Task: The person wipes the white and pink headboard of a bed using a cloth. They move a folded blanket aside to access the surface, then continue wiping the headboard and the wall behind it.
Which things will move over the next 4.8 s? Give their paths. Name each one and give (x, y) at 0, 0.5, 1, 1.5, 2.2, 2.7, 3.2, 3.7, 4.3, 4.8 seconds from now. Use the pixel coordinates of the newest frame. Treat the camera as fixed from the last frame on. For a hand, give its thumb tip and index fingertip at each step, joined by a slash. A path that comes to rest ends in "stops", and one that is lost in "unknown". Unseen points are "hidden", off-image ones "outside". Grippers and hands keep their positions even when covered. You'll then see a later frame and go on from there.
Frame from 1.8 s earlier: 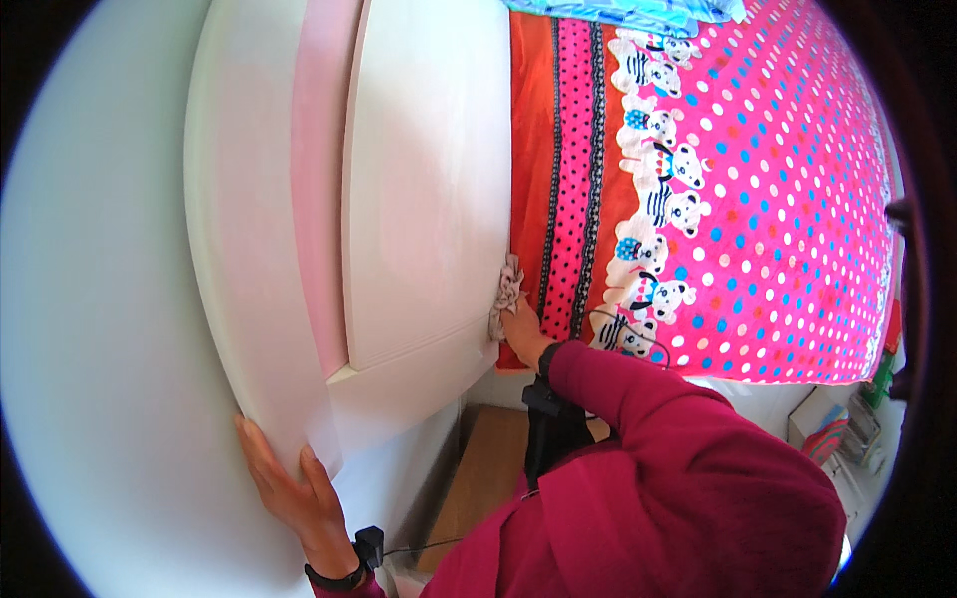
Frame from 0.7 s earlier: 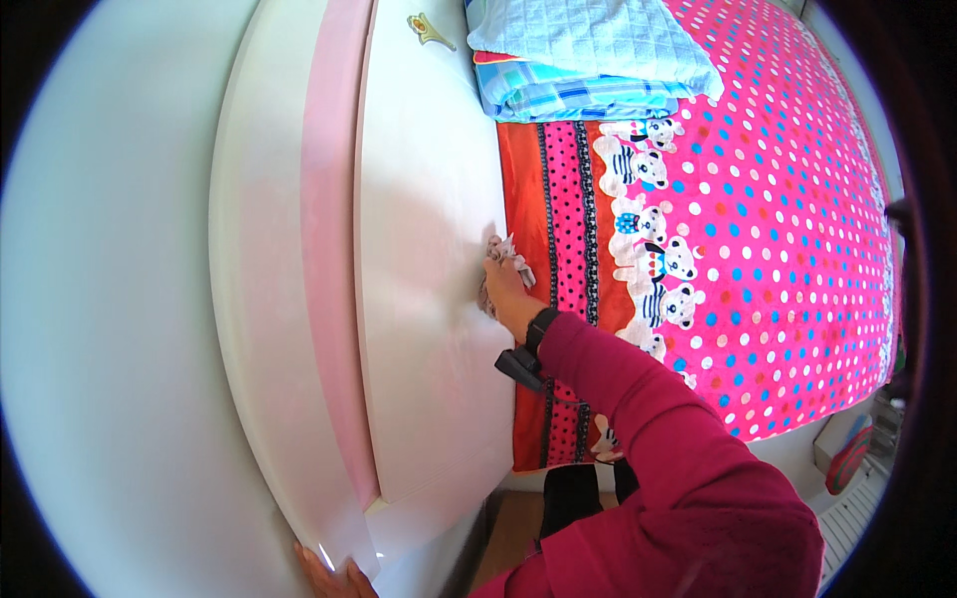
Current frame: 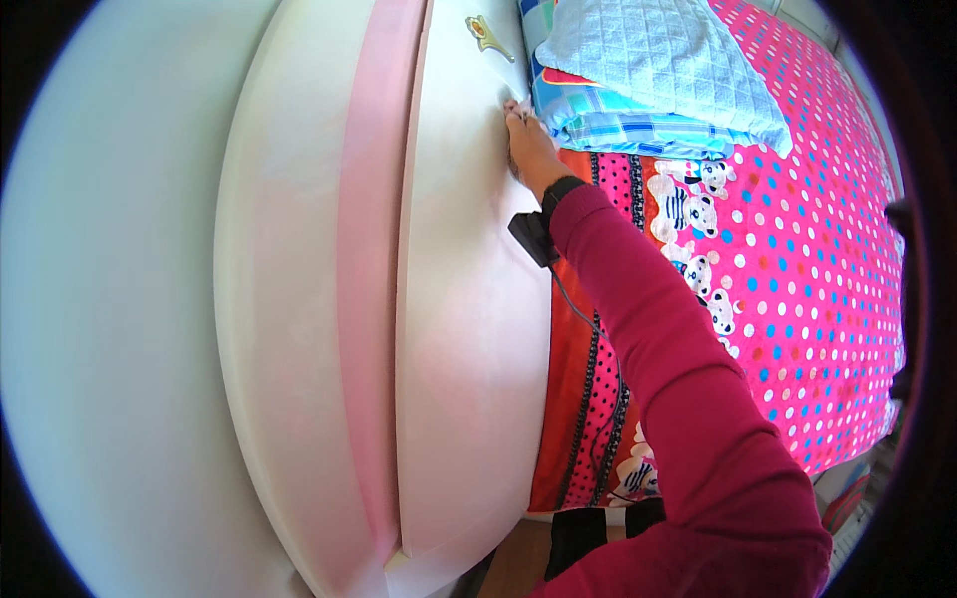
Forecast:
pinkish-beige cleaning cloth: (517, 120) (445, 50) (471, 85) (534, 206) (507, 238) (490, 122) (431, 259) (458, 434) (514, 193) (538, 309)
right hand: (508, 115)/(515, 116) (441, 51)/(428, 41) (476, 102)/(474, 101) (532, 217)/(530, 218) (495, 266)/(494, 249) (460, 128)/(463, 112) (422, 330)/(421, 293) (463, 481)/(453, 456) (496, 205)/(497, 193) (520, 333)/(526, 313)

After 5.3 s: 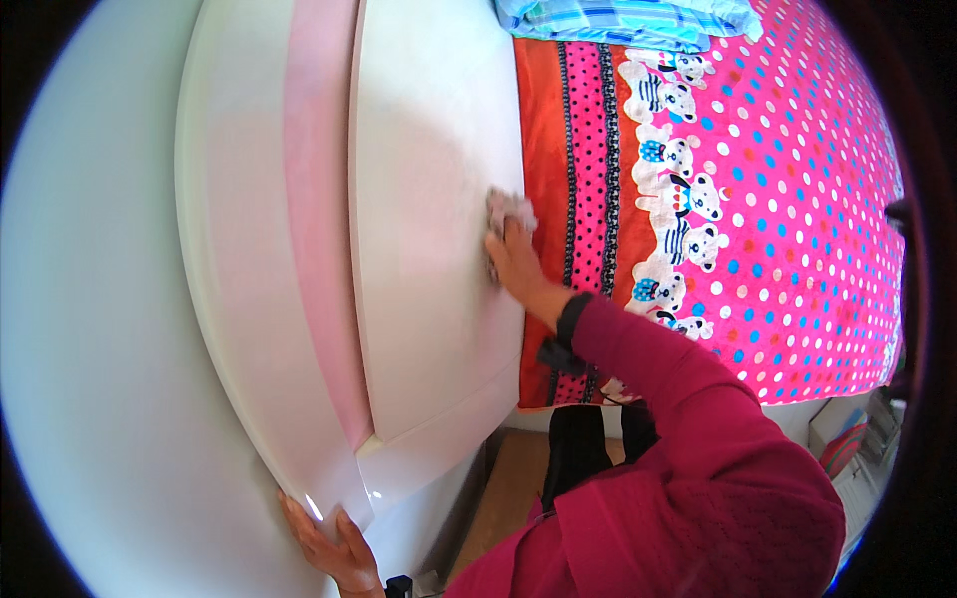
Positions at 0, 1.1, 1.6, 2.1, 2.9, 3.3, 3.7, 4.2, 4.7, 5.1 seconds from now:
pinkish-beige cleaning cloth: (508, 218) (359, 213) (401, 391) (485, 370) (499, 378) (483, 387) (492, 380) (524, 360) (501, 381) (417, 409)
right hand: (489, 242)/(497, 218) (368, 271)/(361, 235) (431, 453)/(418, 434) (485, 415)/(477, 388) (496, 423)/(488, 389) (492, 437)/(481, 404) (491, 430)/(491, 386) (513, 370)/(519, 346) (483, 411)/(485, 379) (450, 456)/(423, 442)

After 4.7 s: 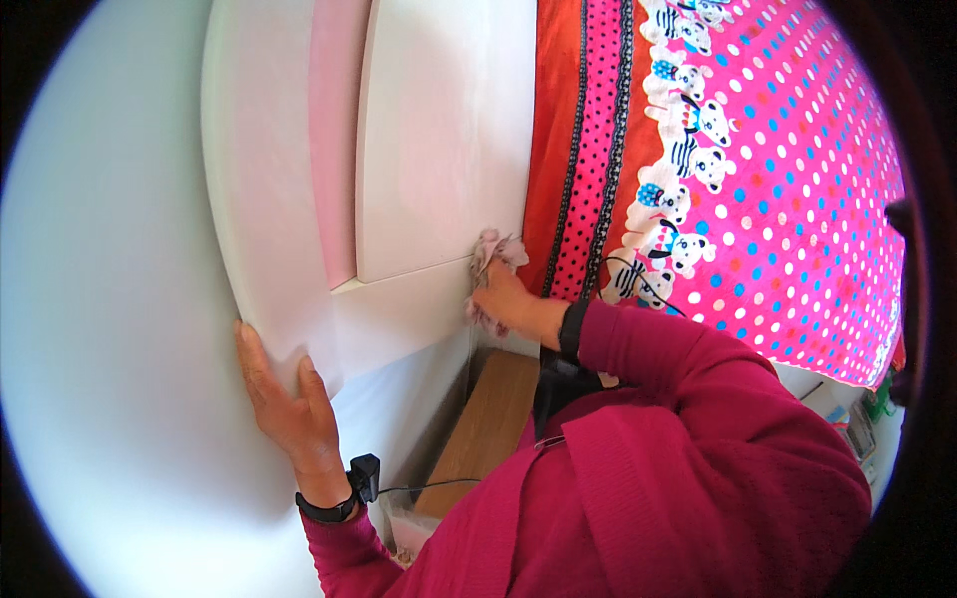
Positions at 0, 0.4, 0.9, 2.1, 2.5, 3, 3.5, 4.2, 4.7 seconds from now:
pinkish-beige cleaning cloth: (495, 266) (404, 275) (386, 217) outside outside outside (397, 106) (357, 309) (358, 331)
left hand: (296, 363)/(246, 329) (303, 361)/(249, 326) (312, 368)/(261, 333) (330, 385)/(283, 359) (327, 393)/(280, 369) (313, 378)/(261, 353) (298, 362)/(248, 329) (297, 350)/(251, 317) (301, 353)/(247, 320)
right hand: (474, 295)/(479, 265) (435, 334)/(407, 312) (419, 245)/(395, 249) outside outside outside (388, 177)/(391, 138) (382, 367)/(364, 351) (388, 373)/(371, 370)

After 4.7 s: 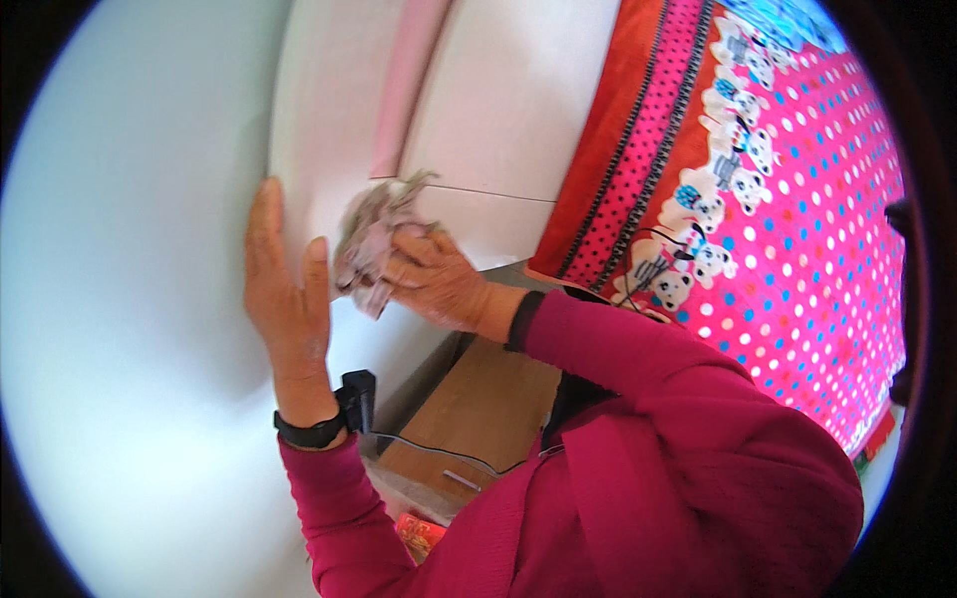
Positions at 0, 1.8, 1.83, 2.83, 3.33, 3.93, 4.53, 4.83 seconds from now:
pinkish-beige cleaning cloth: (377, 242) (386, 260) (393, 255) (542, 225) (409, 220) (345, 179) outside outside
left hand: (319, 232)/(271, 182) (295, 263)/(266, 193) (295, 264)/(265, 194) (290, 264)/(263, 196) (301, 256)/(276, 188) (299, 266)/(280, 194) (321, 264)/(288, 204) (334, 269)/(290, 216)
right hand: (397, 295)/(380, 286) (412, 301)/(396, 292) (421, 293)/(407, 283) (540, 205)/(543, 197) (404, 285)/(392, 251) (353, 230)/(336, 212) (394, 25)/outside outside

